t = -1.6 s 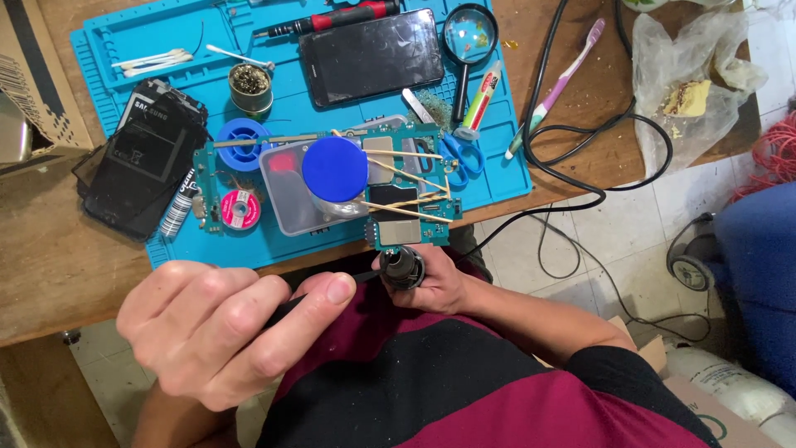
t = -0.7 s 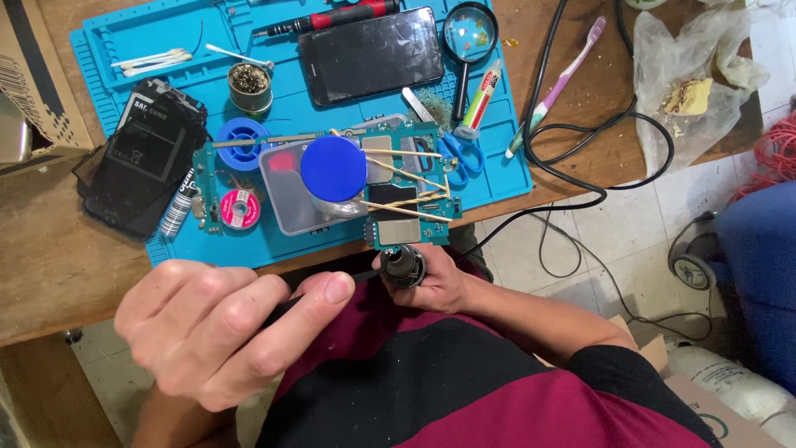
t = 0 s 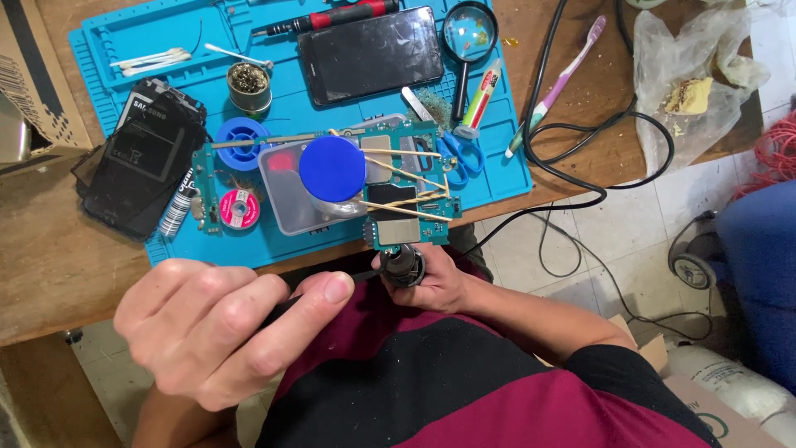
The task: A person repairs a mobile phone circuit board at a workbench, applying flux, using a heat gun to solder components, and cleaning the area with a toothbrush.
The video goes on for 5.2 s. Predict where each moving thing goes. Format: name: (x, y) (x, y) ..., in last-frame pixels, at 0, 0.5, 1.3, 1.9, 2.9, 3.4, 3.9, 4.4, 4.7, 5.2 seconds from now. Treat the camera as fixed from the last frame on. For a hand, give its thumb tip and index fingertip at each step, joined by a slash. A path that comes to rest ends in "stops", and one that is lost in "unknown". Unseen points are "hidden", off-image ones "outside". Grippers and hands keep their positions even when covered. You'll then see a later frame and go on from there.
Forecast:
right hand: (395, 294)/(374, 267) (392, 292)/(375, 267) (393, 295)/(374, 269) (394, 297)/(374, 270) (391, 297)/(379, 280) (393, 298)/(377, 276) (391, 299)/(383, 283) (392, 298)/(381, 281) (393, 299)/(375, 272) (394, 298)/(378, 278)

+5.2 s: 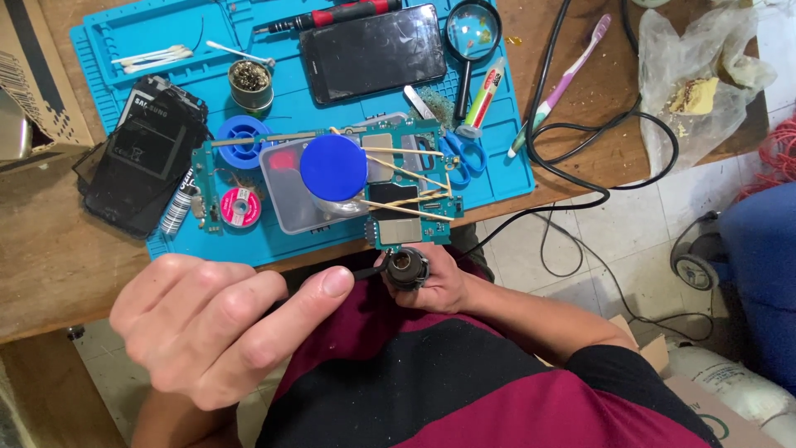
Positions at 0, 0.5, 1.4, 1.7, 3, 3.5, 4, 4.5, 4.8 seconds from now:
black hot air gun: (407, 269) (425, 275) stops
right hand: (395, 297)/(380, 277) (401, 294)/(387, 271) (401, 295)/(386, 271) (400, 293)/(388, 272) (402, 291)/(388, 271) (411, 298)/(389, 270) stops

